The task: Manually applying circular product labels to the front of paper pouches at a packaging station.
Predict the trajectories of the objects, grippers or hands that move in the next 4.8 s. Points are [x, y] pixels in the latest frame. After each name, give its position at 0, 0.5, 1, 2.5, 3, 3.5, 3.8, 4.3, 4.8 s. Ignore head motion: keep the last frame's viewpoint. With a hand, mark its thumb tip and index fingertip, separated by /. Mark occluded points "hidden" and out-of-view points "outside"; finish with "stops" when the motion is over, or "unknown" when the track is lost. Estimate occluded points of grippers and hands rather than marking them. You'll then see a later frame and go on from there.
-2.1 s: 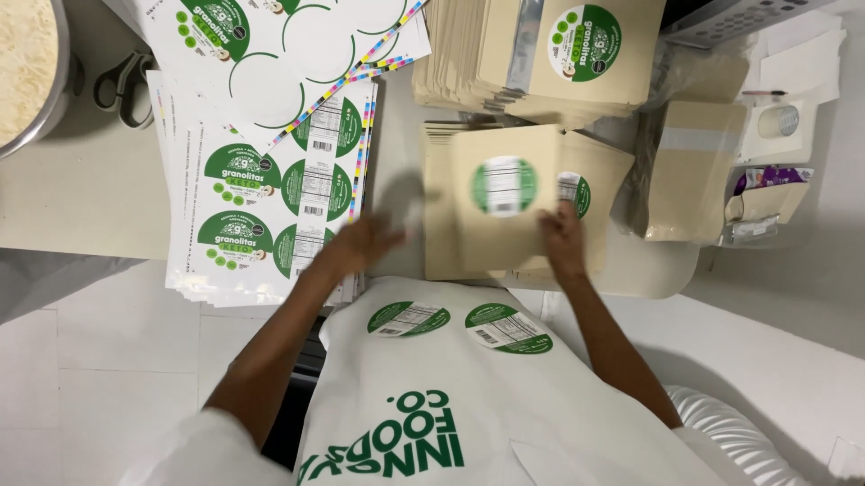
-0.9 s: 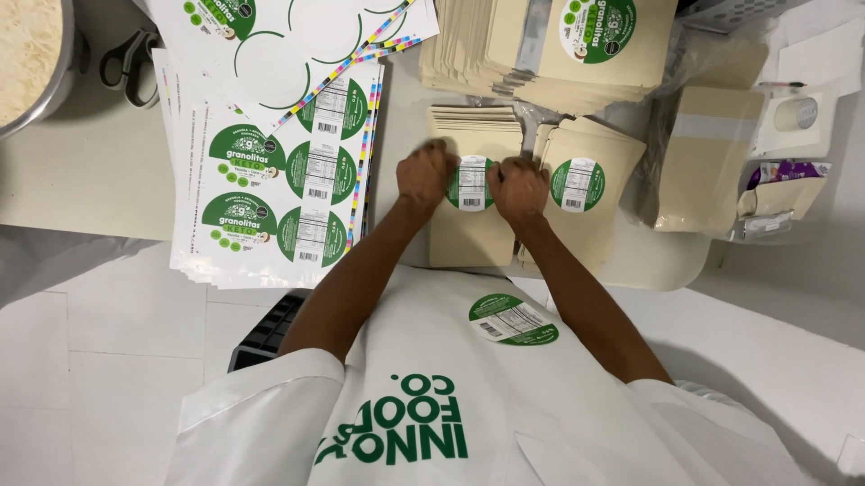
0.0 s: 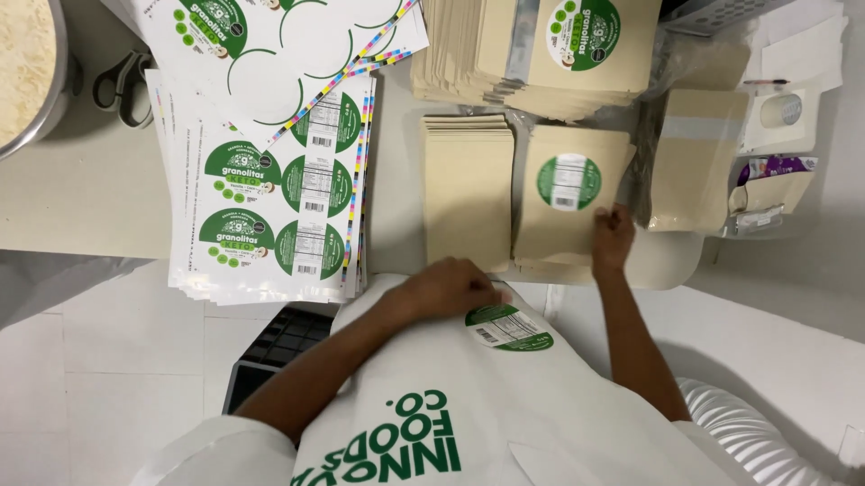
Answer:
round green nutrition label: [508, 328] [484, 209] [467, 189] [566, 197] stops
white label sheet: [278, 185] [278, 185] [278, 185] [321, 208] [341, 205] [375, 197] [358, 214] [377, 204] [398, 201]
round green nutrition label: [309, 250] [309, 250] [309, 250] [384, 241] [401, 224] [511, 336] [526, 344] stops
round green nutrition label: [316, 186] [316, 186] [316, 186] [364, 179] [390, 169] [423, 166] [408, 170] [426, 157] [420, 331]
round green nutrition label: [326, 123] [326, 123] [326, 123] [333, 136] [349, 141] [379, 129] [366, 143] [385, 114] [419, 128]
left hand: [507, 300]/[497, 306] [458, 189]/[461, 193] [438, 179]/[435, 184] [393, 213]/[369, 189] [391, 260]/[393, 252] [473, 378]/[481, 381] [422, 248]/[408, 205] [380, 215]/[385, 203] [358, 401]/[394, 360]
right hand: [601, 209]/[604, 209] [503, 181]/[499, 193] [487, 163]/[500, 176] [392, 262]/[394, 260] [406, 257]/[399, 247] [463, 230]/[460, 227] [424, 222]/[419, 216] [423, 229]/[418, 217] [430, 153]/[430, 147]

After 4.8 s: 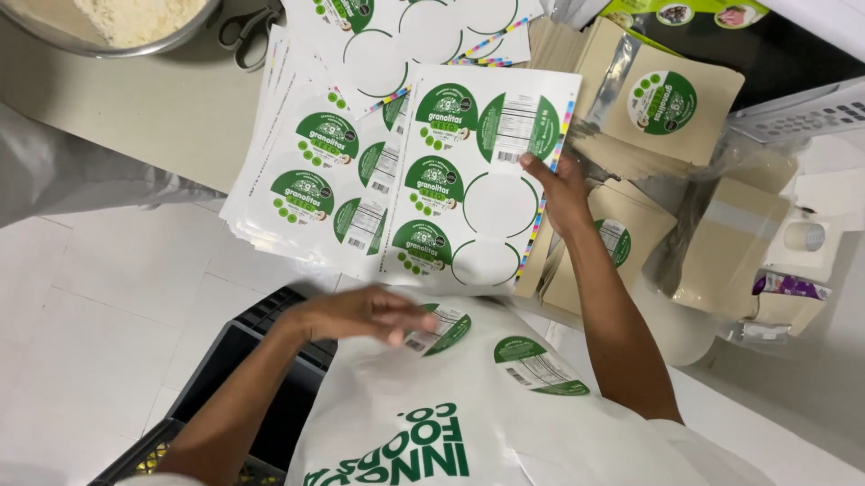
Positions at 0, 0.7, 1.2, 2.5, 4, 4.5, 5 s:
white label sheet: [473, 189] [454, 190] [480, 80] [414, 30] stops
round green nutrition label: [435, 329] [431, 310] [431, 310] [431, 310] [465, 283] [523, 218] [523, 212]
round green nutrition label: [518, 128] [492, 142] [285, 17] [517, 211] [616, 236] stops
left hand: [413, 339]/[441, 323] [487, 163]/[498, 147] [230, 40]/[246, 22] [506, 186]/[498, 186] [477, 248]/[476, 241] [511, 194]/[509, 193] [496, 177]/[515, 159]
right hand: [521, 152]/[520, 148] [485, 163]/[492, 161] [544, 76]/[552, 72] [544, 195]/[545, 214] [550, 236]/[537, 244] [553, 205]/[551, 227] [540, 203]/[562, 195]

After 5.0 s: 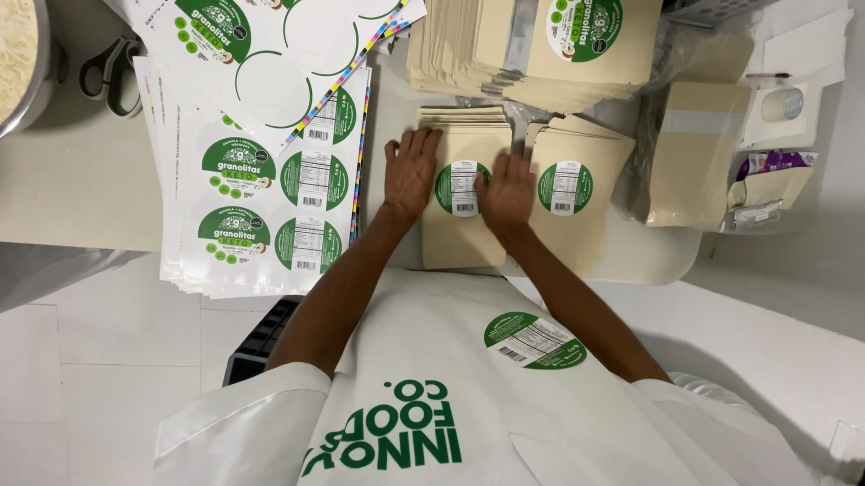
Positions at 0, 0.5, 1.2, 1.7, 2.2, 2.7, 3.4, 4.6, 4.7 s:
kraft paper pouch: [465, 198] [476, 197] [571, 196] [571, 196] [571, 196] hidden hidden hidden hidden
kraft paper pouch: hidden hidden [464, 196] [464, 196] [464, 196] [563, 192] [547, 216] stops
round green nutrition label: [534, 340] [534, 340] [482, 208] [463, 182] [462, 181] [561, 179] [537, 212] stops
round green nutrition label: [464, 188] [474, 185] [568, 185] [568, 185] [568, 185] hidden hidden hidden hidden
white label sheet: [276, 178] [276, 178] [276, 178] [276, 178] [276, 178] [276, 178] [326, 186] [360, 173] [370, 175]
round green nutrition label: [308, 244] [308, 244] [308, 244] [308, 244] [308, 244] [308, 244] [378, 238] [387, 211] [337, 184]
round green nutrition label: [315, 180] [315, 180] [315, 180] [315, 180] [315, 180] [315, 180] [361, 174] [391, 158] [402, 155]
round green nutrition label: [324, 116] [324, 116] [324, 116] [324, 116] [324, 116] [324, 116] [338, 114] [372, 102] [371, 101]
left hand: [426, 158]/[440, 133] [448, 155]/[439, 127] [461, 184]/[455, 183] [443, 164]/[440, 166] [421, 143]/[426, 131] [339, 259]/[292, 220] [401, 238]/[382, 231] [351, 216]/[358, 216] [308, 209]/[319, 206]
right hand: [479, 173]/[499, 158] [509, 205]/[516, 216] [507, 181]/[497, 188] [482, 160]/[489, 172] [457, 231]/[455, 200] [595, 194]/[620, 190] [391, 281]/[390, 266] [424, 258]/[422, 255] [444, 259]/[442, 256]

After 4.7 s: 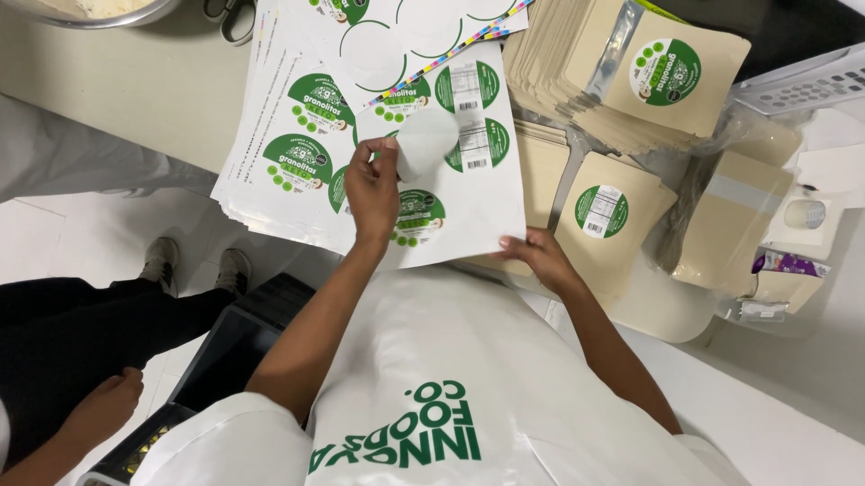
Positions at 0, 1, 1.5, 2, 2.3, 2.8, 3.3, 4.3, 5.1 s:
white label sheet: [439, 155] [476, 159] [483, 168] [475, 175] [478, 170] [483, 152] [500, 91] [411, 2] [411, 2]
round green nutrition label: [426, 142] [541, 334] stops
round green nutrition label: [476, 143] [494, 157] [421, 310] [421, 292] stops
round green nutrition label: [466, 86] [517, 94] [528, 116] [510, 121] [506, 115] [506, 83] outside [521, 207] [519, 191]
left hand: [400, 152]/[410, 152] [485, 181]/[491, 173] [408, 353]/[441, 299] [513, 161]/[519, 139] [504, 151]/[511, 137] [498, 124]/[503, 111] outside [508, 189]/[490, 183] [489, 158]/[506, 134]
right hand: [496, 242]/[492, 241] [493, 205]/[495, 197] [545, 158]/[544, 144] [510, 160]/[511, 155] [509, 154]/[509, 155] [508, 132]/[508, 140] [558, 93]/[561, 84] [548, 193]/[538, 202] [538, 183]/[546, 178]

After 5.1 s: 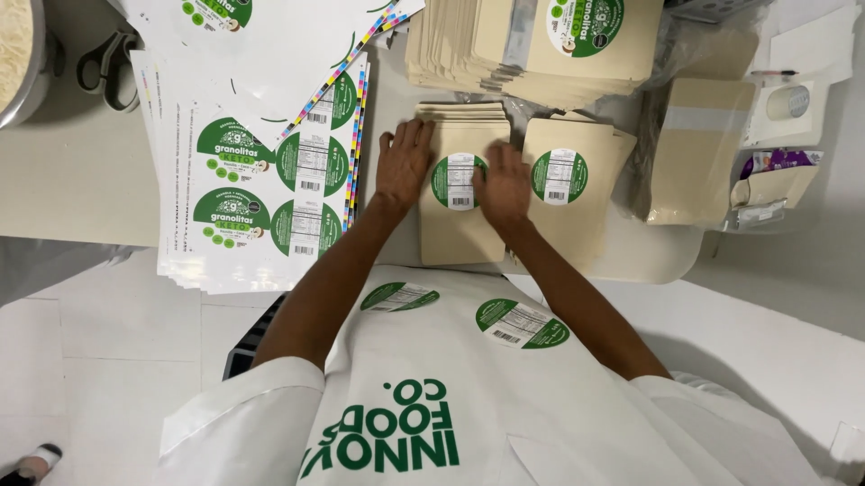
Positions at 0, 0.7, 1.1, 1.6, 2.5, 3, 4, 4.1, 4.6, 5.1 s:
kraft paper pouch: [462, 193] [558, 183] [576, 193] [576, 193] [576, 193] hidden hidden hidden hidden hidden
kraft paper pouch: hidden [463, 189] [463, 189] [463, 189] [474, 187] [580, 197] [577, 194] [577, 194] [577, 194] hidden
kraft paper pouch: hidden hidden hidden hidden hidden [464, 191] [464, 191] [464, 191] [481, 195] [567, 209]
round green nutrition label: [522, 324] [522, 324] [522, 324] [522, 324] [522, 324] [517, 326] [462, 181] [462, 181] [481, 186] [564, 200]
round green nutrition label: [400, 297] [400, 297] [389, 238] [466, 177] [471, 177] [579, 184] [577, 183] [577, 183] [577, 183] hidden
round green nutrition label: [461, 181] [555, 170] [576, 180] [576, 180] [576, 180] hidden hidden hidden hidden hidden
left hand: [421, 154]/[431, 125] [390, 244]/[377, 264] [375, 227]/[374, 222] [443, 160]/[438, 162] [434, 139]/[428, 127] [515, 308]/[516, 299] [431, 150]/[435, 132] [429, 145]/[438, 128] [429, 156]/[426, 141] [347, 202]/[329, 192]
right hand: [478, 168]/[486, 160] [593, 195]/[599, 188] [566, 187]/[568, 180] [490, 157]/[493, 176] [497, 211]/[517, 194] [610, 221]/[624, 211] [482, 158]/[503, 148] [464, 170]/[466, 149] [525, 197]/[527, 194] [571, 192]/[582, 188]

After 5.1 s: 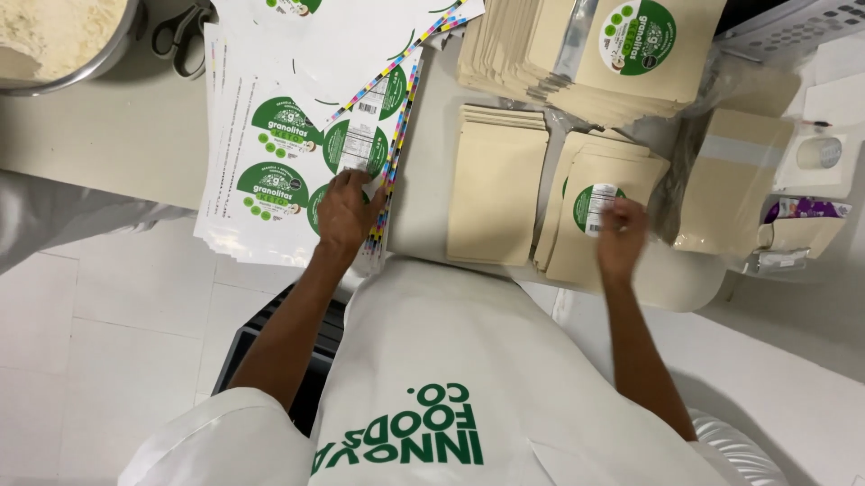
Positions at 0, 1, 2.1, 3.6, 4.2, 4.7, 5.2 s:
white label sheet: [319, 140] [396, 173] [434, 173] [457, 87] [373, 13] stops
round green nutrition label: [337, 211] [441, 216] [526, 338] stops
round green nutrition label: [355, 149] [433, 157] [465, 156] [423, 302] stops
round green nutrition label: [376, 92] [421, 101] [465, 85] [251, 31] [407, 136] [512, 204] [499, 185]
left hand: [385, 191]/[369, 180] [412, 212]/[420, 212] [447, 189]/[450, 181] [186, 63]/[216, 46] [402, 169]/[403, 153] [476, 174]/[472, 181] [486, 167]/[477, 171]
right hand: [601, 208]/[613, 206] [458, 239]/[453, 230] [480, 220]/[473, 201] [533, 66]/[542, 43] [472, 86]/[435, 140] [542, 180]/[535, 202] [528, 167]/[529, 185]

